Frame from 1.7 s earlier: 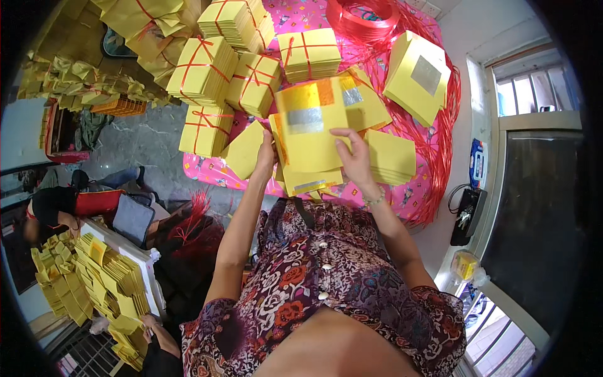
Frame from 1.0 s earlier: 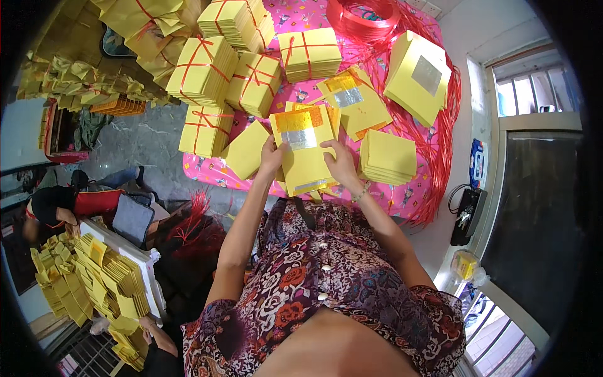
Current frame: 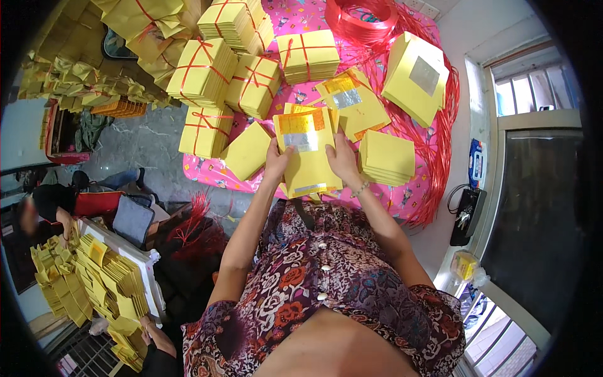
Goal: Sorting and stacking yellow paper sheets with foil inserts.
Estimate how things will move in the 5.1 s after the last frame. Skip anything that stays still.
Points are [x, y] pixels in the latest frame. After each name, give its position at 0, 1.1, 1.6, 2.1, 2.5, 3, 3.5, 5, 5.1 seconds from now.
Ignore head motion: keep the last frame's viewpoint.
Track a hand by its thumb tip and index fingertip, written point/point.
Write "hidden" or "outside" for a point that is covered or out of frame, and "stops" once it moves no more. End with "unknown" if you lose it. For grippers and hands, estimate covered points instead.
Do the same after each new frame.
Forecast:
yellow paper sheets with silver foil patch: [307, 151] [308, 154] [307, 150] [307, 151] [308, 150] [303, 147] [304, 142] stops
left hand: [293, 146]/[289, 137] [293, 148]/[288, 138] [291, 147]/[287, 136] [290, 145]/[285, 135] [289, 144]/[290, 136] [286, 148]/[283, 139] [292, 160]/[282, 143] [287, 149]/[271, 130] [287, 149]/[271, 130]
right hand: [330, 145]/[335, 138] [317, 117]/[312, 107] [332, 143]/[336, 137] [336, 142]/[336, 136] [349, 151]/[342, 135] [332, 164]/[329, 155] [325, 152]/[331, 149] [323, 140]/[335, 149] [323, 140]/[335, 149]

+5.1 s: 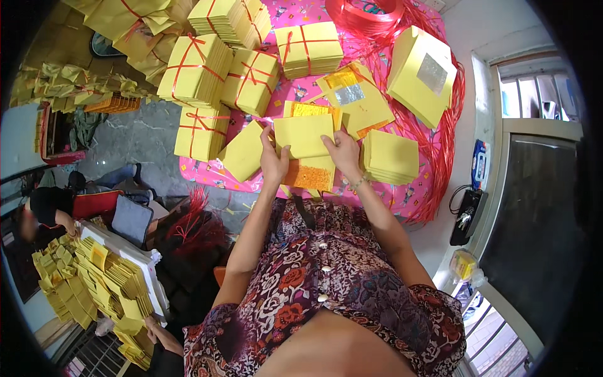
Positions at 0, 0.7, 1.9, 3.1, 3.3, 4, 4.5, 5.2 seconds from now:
yellow paper sheets with silver foil patch: [303, 136] [304, 135] [306, 134] [305, 136] [305, 136] [303, 134] [309, 134] [247, 146]
left hand: [287, 147]/[270, 128] [287, 145]/[267, 127] [298, 150]/[295, 139] [288, 155]/[278, 141] [285, 154]/[271, 142] [287, 151]/[280, 143] [284, 145]/[279, 139] [240, 166]/[239, 165]
right hand: [324, 138]/[336, 147] [323, 138]/[336, 146] [322, 136]/[336, 145] [308, 156]/[316, 152] [306, 156]/[314, 153] [299, 156]/[313, 148] [306, 158]/[319, 144] [328, 169]/[330, 161]

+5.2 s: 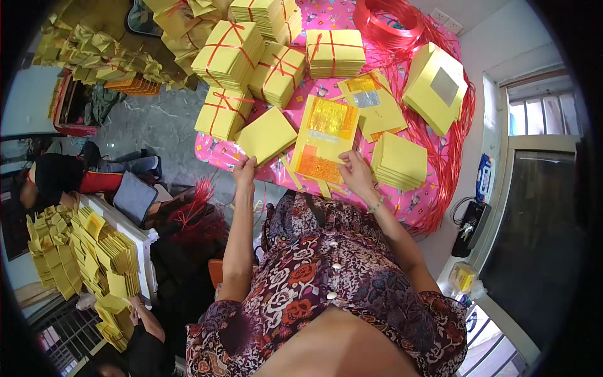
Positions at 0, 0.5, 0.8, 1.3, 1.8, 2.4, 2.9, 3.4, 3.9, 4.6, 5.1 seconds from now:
stack of yellow sheets with gold and orange foil: [324, 139] [324, 139] [327, 138] [330, 138] [329, 139] [330, 138] [335, 137] [337, 136] stops
left hand: [254, 156]/[253, 155] [253, 157]/[253, 157] [250, 157]/[244, 157] [302, 173]/[303, 158] [298, 169]/[302, 157] [304, 168]/[302, 150] [313, 168]/[318, 158] [311, 172]/[317, 154] [330, 144]/[329, 137] [328, 141]/[331, 139] [328, 139]/[331, 138]
right hand: [340, 166]/[343, 158] [336, 172]/[340, 161] [333, 183]/[335, 164] [335, 174]/[338, 171] [336, 167]/[338, 166] [336, 163]/[339, 163] [335, 164]/[339, 163] [338, 145]/[345, 139] [325, 156]/[336, 142] [342, 143]/[338, 138] [345, 143]/[338, 141]

